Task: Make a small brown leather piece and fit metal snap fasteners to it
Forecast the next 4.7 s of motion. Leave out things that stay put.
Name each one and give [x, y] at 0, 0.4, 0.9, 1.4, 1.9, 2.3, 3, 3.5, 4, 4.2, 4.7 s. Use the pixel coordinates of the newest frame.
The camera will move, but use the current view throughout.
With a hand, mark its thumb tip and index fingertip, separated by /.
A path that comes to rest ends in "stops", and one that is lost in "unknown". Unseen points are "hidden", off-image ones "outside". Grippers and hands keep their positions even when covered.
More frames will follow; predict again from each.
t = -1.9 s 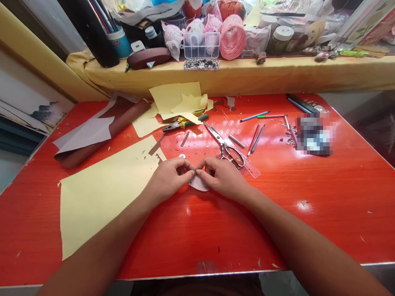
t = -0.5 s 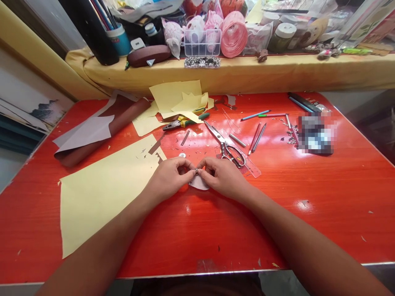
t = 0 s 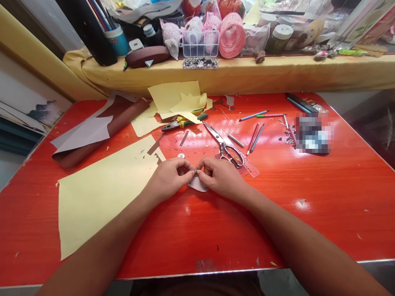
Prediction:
small brown leather piece with grey backing: [197, 183] [198, 184] [197, 185] [198, 185] [197, 183] [198, 180] [201, 167] [197, 168] [195, 165] [192, 164] [187, 158]
left hand: [195, 172]/[193, 175] [194, 173]/[193, 176] [191, 175]/[191, 177] [189, 175]/[189, 176] [189, 174]/[190, 175] [191, 172]/[189, 173] [193, 164]/[192, 160] [189, 167]/[189, 164] [187, 164]/[193, 166] [186, 162]/[191, 163] [188, 156]/[188, 156]
right hand: [201, 173]/[199, 174] [200, 174]/[200, 175] [200, 176]/[199, 176] [200, 177]/[200, 178] [200, 176]/[200, 178] [199, 168]/[198, 171] [200, 168]/[211, 172] [197, 171]/[209, 176] [197, 172]/[206, 177] [195, 172]/[200, 174] [193, 170]/[194, 159]

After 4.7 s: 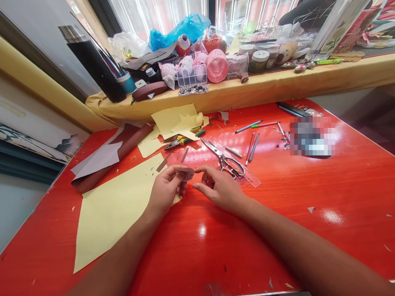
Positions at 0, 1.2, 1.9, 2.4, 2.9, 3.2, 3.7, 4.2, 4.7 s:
small brown leather piece with grey backing: [187, 173] [189, 167] [196, 177] [197, 179] [196, 185] [199, 181] [179, 189] [179, 193] [185, 186]
left hand: [187, 172]/[188, 172] [191, 173]/[191, 174] [192, 179]/[193, 180] [192, 176]/[190, 176] [192, 178]/[191, 178] [196, 182]/[193, 174] [190, 176]/[189, 175] [192, 179]/[190, 174] [190, 172]/[185, 173]
right hand: [194, 185]/[194, 174] [195, 179]/[195, 174] [197, 178]/[197, 180] [198, 180]/[205, 188] [196, 177]/[205, 186] [198, 174]/[209, 184] [195, 179]/[198, 188] [195, 184]/[192, 176] [200, 170]/[199, 174]

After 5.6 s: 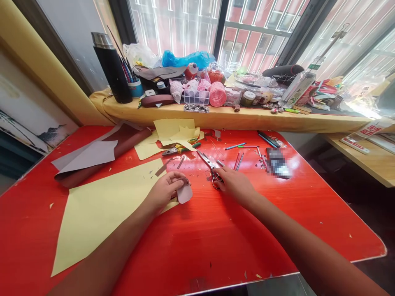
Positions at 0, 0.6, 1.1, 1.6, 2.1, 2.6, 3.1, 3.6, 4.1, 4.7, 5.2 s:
small brown leather piece with grey backing: [185, 193] [184, 193] [181, 187] [182, 182] [190, 186] [190, 201] [180, 182] [164, 167] [156, 163] stops
large metal scissors: [213, 170] [213, 173] [210, 181] [194, 179] [201, 173] [200, 179] [207, 179] [190, 195] [185, 195] stops
left hand: [189, 181]/[185, 180] [187, 182]/[185, 179] [182, 176]/[177, 174] [181, 173]/[173, 173] [185, 172]/[188, 178] [194, 191]/[198, 198] [182, 174]/[183, 170] [160, 164]/[162, 159] [156, 164]/[157, 161] [158, 166]/[159, 163] [158, 167]/[158, 164]
right hand: [217, 179]/[216, 176] [213, 179]/[212, 173] [205, 187]/[203, 185] [187, 188]/[187, 183] [197, 184]/[197, 185] [199, 192]/[195, 192] [203, 190]/[200, 185] [192, 219]/[184, 200] [190, 222]/[181, 203] [190, 219]/[181, 201] [187, 221]/[178, 203]

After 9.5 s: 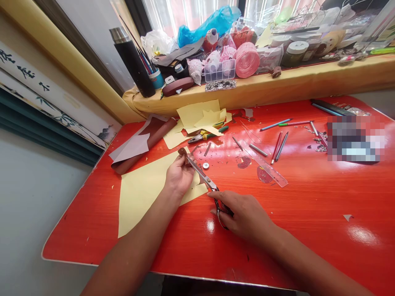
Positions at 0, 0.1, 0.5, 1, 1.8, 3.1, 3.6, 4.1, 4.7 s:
large metal scissors: [212, 186] [212, 186] [216, 185] [218, 184] [218, 185] [218, 185] [221, 186] [232, 165] [230, 165]
left hand: [186, 154]/[184, 152] [186, 154]/[184, 152] [185, 148]/[187, 147] [193, 150]/[189, 153] [194, 150]/[189, 154] [193, 152]/[189, 155] [188, 149]/[184, 153] [185, 147]/[186, 149] [184, 147]/[184, 155]
right hand: [220, 208]/[208, 195] [221, 209]/[208, 195] [220, 207]/[210, 193] [219, 210]/[211, 193] [218, 213]/[211, 196] [217, 212]/[213, 200] [221, 207]/[216, 193] [238, 181]/[234, 168] [240, 183]/[235, 176]

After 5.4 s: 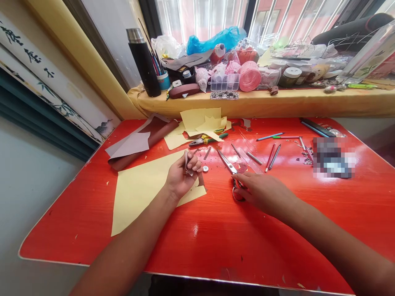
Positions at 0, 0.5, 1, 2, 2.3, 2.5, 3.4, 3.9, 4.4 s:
small brown leather piece with grey backing: [187, 163] [201, 169] [207, 172] [221, 169] [222, 169] [222, 169] [222, 169] [222, 168] [220, 172]
large metal scissors: [233, 171] [230, 160] stops
left hand: [190, 150]/[189, 159] [199, 154]/[202, 164] [204, 156]/[204, 159] [217, 173]/[217, 172] [216, 173]/[217, 173] [216, 172]/[217, 173] [214, 171]/[217, 173] [216, 171]/[219, 173] [213, 173]/[216, 174]
right hand: [241, 188]/[239, 187] [207, 185]/[204, 179] [210, 178]/[209, 183] [222, 170]/[223, 175] [222, 171]/[223, 176] stops

